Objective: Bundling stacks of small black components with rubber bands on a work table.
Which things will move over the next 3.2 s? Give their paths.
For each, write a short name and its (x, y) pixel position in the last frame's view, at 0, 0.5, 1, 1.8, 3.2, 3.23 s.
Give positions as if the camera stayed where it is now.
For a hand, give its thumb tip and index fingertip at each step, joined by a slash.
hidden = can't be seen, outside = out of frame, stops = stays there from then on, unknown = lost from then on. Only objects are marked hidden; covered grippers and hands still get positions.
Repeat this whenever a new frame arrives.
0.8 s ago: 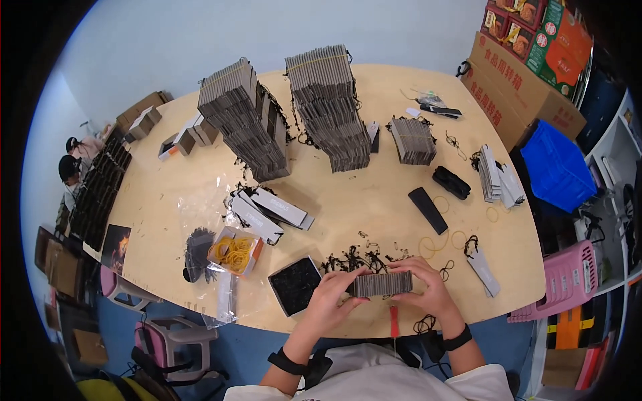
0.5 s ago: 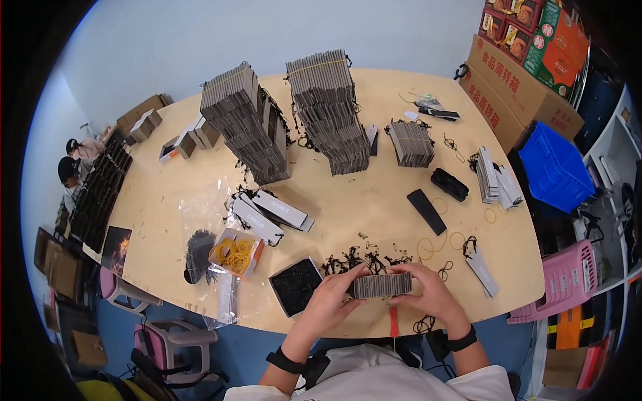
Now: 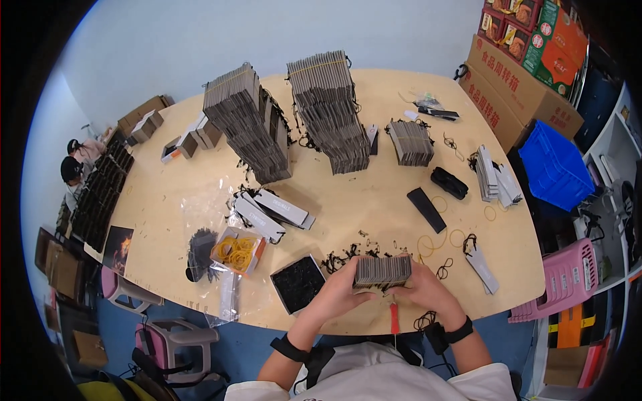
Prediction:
rubber-banded stack of gray tags with black strings: (382, 273) (386, 270) (377, 270) (379, 283) (369, 253) (367, 249)
left hand: (373, 291)/(370, 261) (379, 291)/(372, 254) (377, 295)/(369, 257) (374, 300)/(371, 270) (364, 285)/(358, 265) (359, 278)/(353, 259)
right hand: (388, 292)/(391, 267) (388, 295)/(392, 262) (381, 303)/(389, 251) (393, 297)/(390, 272) (404, 279)/(409, 250) (410, 271)/(415, 243)

